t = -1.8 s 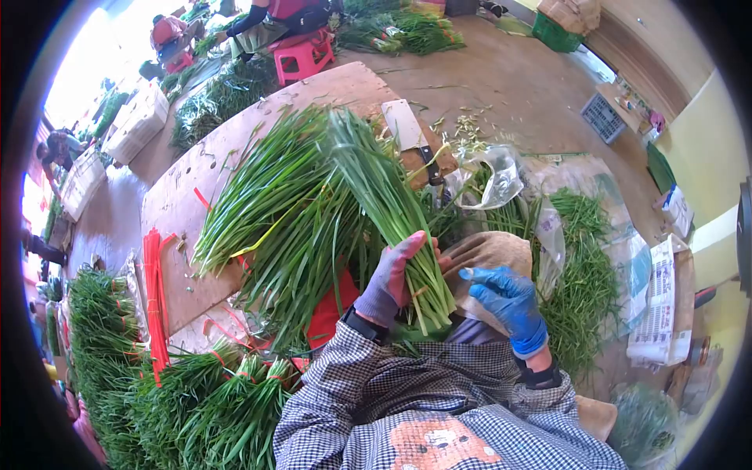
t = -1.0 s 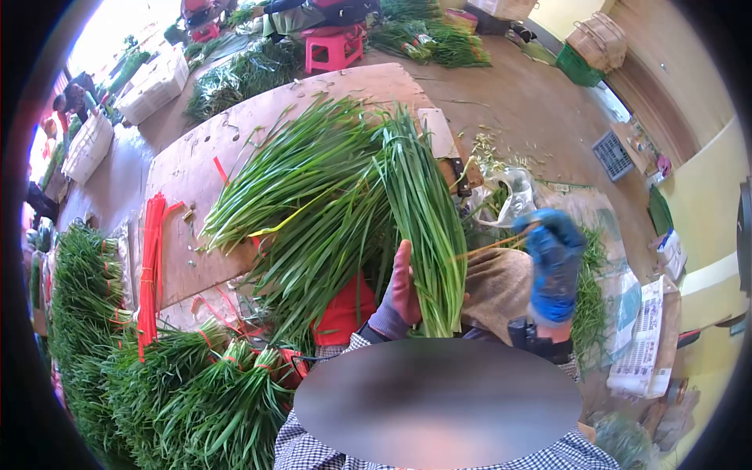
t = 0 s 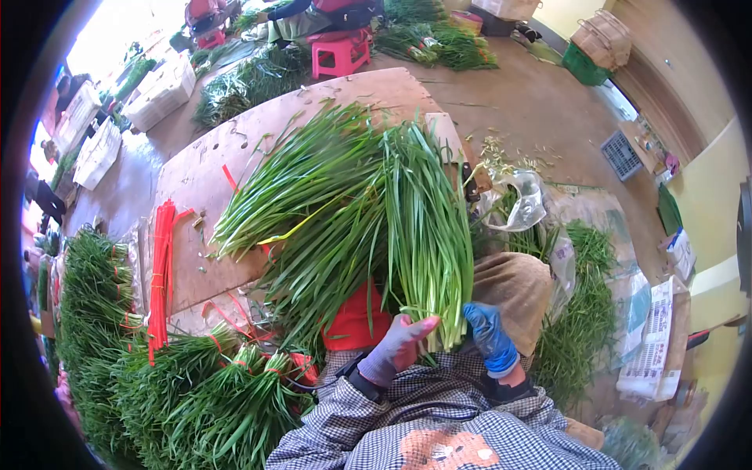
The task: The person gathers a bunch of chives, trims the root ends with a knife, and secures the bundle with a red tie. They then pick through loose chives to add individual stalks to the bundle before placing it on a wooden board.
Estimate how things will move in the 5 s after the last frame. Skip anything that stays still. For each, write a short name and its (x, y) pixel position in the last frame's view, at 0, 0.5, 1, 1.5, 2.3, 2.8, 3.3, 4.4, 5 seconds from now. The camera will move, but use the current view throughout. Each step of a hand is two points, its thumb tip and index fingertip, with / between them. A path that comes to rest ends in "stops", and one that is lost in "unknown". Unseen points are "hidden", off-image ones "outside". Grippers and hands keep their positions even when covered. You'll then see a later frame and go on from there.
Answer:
bunch of green chives: (431, 235) (435, 237) (430, 240) (432, 238) (391, 225) stops
left hand: (436, 317)/(445, 307) (452, 318)/(457, 306) (443, 317)/(452, 306) (447, 319)/(460, 318) (425, 296)/(426, 286) (402, 303)/(414, 300) (395, 300)/(417, 284) (388, 305)/(408, 291) (389, 305)/(406, 298)
right hand: (464, 307)/(457, 319) (465, 332)/(464, 333) (455, 281)/(461, 279) (448, 328)/(450, 326) (434, 313)/(434, 287) (423, 277)/(424, 254) (472, 237)/(475, 243) (427, 263)/(426, 261) (424, 284)/(425, 280)

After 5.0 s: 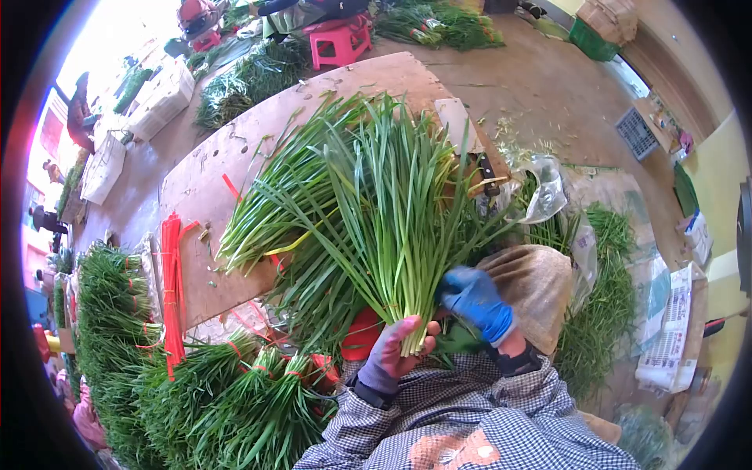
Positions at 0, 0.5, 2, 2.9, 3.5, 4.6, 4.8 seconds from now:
bunch of green chives: (399, 229) (402, 226) (412, 233) (468, 239) (470, 237) (523, 275) (519, 284)
left hand: (407, 318)/(424, 308) (439, 324)/(434, 303) (436, 332)/(437, 328) (429, 347)/(403, 292) (463, 345)/(457, 335) (404, 368)/(434, 293) (403, 360)/(445, 266)
right hand: (443, 292)/(444, 286) (408, 311)/(418, 297) (459, 212)/(458, 210) (429, 323)/(430, 291) (470, 317)/(463, 302) (591, 258)/(587, 255) (637, 295)/(638, 292)

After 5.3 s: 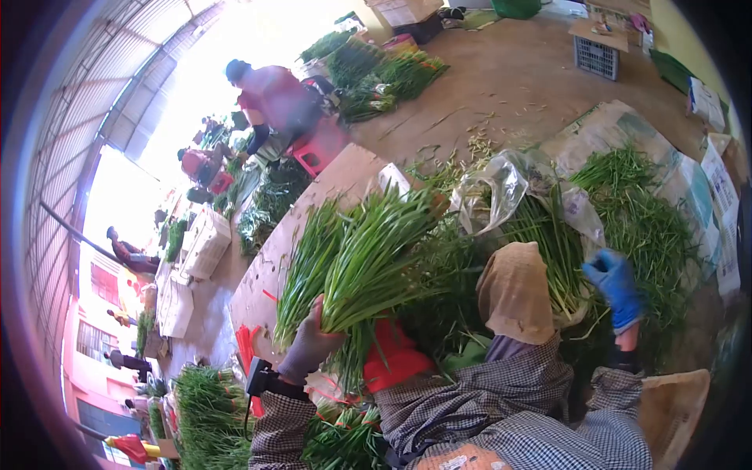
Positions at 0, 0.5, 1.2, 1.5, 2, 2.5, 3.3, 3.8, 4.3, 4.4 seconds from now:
bunch of green chives: (374, 258) (366, 259) (364, 267) (367, 263) (372, 267) (381, 269) (232, 205) (293, 277) (281, 281) (264, 285)
left hand: (343, 331)/(331, 298) (373, 338)/(340, 304) (375, 338)/(347, 305) (377, 338)/(350, 306) (375, 339)/(364, 316) (331, 341)/(305, 289) (228, 283)/(210, 259) (278, 330)/(272, 317) (276, 332)/(253, 310) (266, 336)/(244, 317)
right hand: (588, 265)/(591, 266) (354, 313)/(362, 303) (386, 308)/(391, 294) (379, 306)/(379, 295) (403, 277)/(404, 275) (464, 270)/(463, 264) (420, 336)/(424, 330) (331, 341)/(337, 334) (286, 327)/(285, 324) (289, 318)/(288, 315)

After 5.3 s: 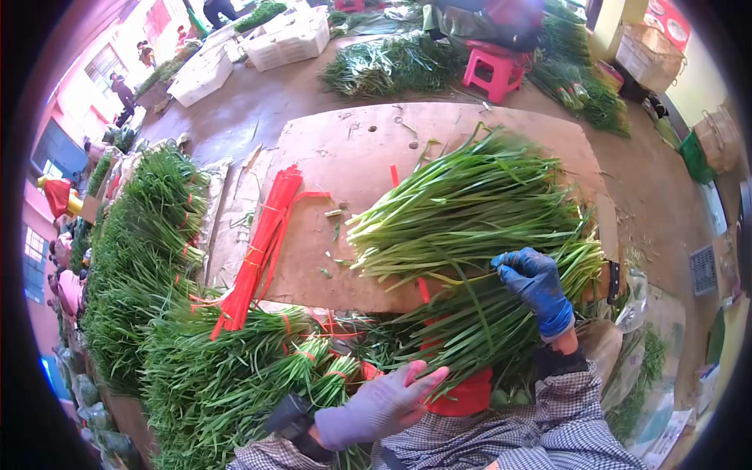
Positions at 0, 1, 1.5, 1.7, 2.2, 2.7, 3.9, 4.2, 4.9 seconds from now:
left hand: (428, 405)/(428, 395) (371, 208)/(376, 194) (379, 221)/(380, 202) (384, 230)/(382, 204) (381, 234)/(370, 204) (354, 241)/(341, 214) (390, 240)/(383, 222) (387, 232)/(386, 218) (347, 249)/(348, 247)
right hand: (501, 271)/(500, 264) (485, 275)/(492, 274) (444, 251)/(446, 245) (408, 241)/(414, 225) (423, 217)/(426, 217) (406, 229)/(406, 230) (397, 354)/(406, 352) (407, 352)/(416, 351) (434, 353)/(443, 356)

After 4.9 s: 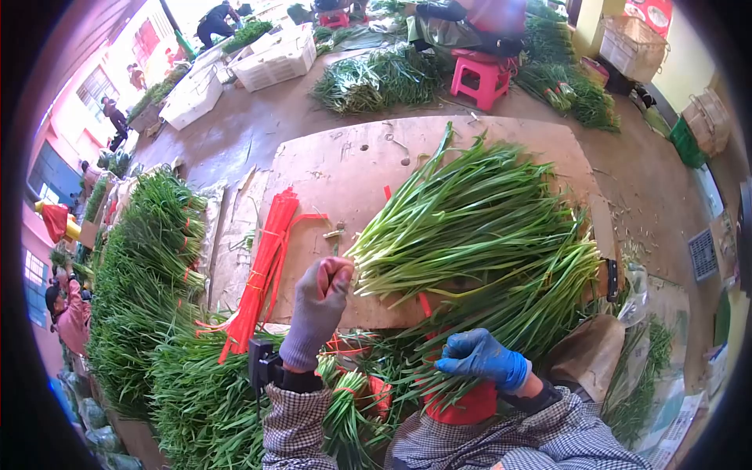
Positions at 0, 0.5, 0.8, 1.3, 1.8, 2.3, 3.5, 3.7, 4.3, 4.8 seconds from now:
bunch of chives with pale stems: (517, 308) (517, 308) (526, 284) (530, 305) (538, 326) (603, 330) (623, 216) (645, 184) (614, 195) (648, 252)
left hand: (347, 270)/(348, 269) (534, 327)/(527, 258) (553, 320)/(558, 263) (546, 338)/(573, 301) (554, 354)/(574, 321) (575, 379)/(594, 343) (709, 255)/(701, 231) (723, 250)/(722, 217) (691, 237)/(687, 213) (737, 269)/(733, 269)
right hand: (438, 365)/(446, 366) (516, 371)/(509, 373) (572, 354)/(565, 361) (565, 321)/(561, 307) (585, 324)/(587, 310) (653, 327)/(659, 311) (692, 358)/(708, 325) (677, 296)/(701, 245) (640, 283)/(646, 245) (676, 369)/(686, 358)

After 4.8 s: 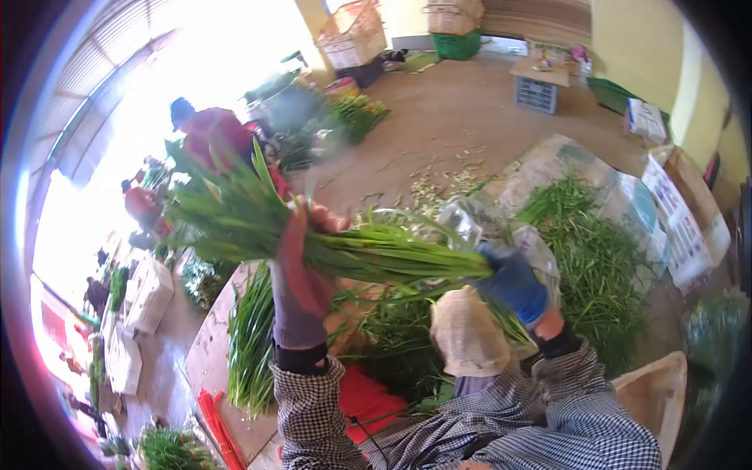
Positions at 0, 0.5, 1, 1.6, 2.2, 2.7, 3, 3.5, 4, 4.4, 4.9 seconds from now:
bunch of chives with pale stems: (341, 247) (455, 352) (452, 354) (442, 359) (451, 363) (453, 363) (448, 364) (444, 362) (428, 365) (447, 354) (444, 343)
few loose chive stalks: hidden hidden hidden (583, 330) (529, 339) (620, 300) (618, 304) (514, 205) (349, 275) stops
left hand: (295, 211)/(310, 206) (405, 354)/(407, 340) (402, 356)/(399, 344) (395, 361)/(395, 346) (402, 361)/(402, 344) (400, 360)/(407, 344) (396, 363)/(402, 349) (397, 363)/(395, 348) (388, 367)/(387, 355) (395, 362)/(399, 353) (392, 360)/(392, 349)
right hand: (466, 279)/(470, 255) (537, 362)/(536, 350) (560, 345)/(570, 314) (616, 334)/(618, 333) (567, 319)/(563, 327) (653, 318)/(650, 322) (651, 301)/(650, 286) (552, 231)/(542, 217) (492, 284)/(494, 264) (526, 317)/(522, 314) (538, 307)/(535, 300)

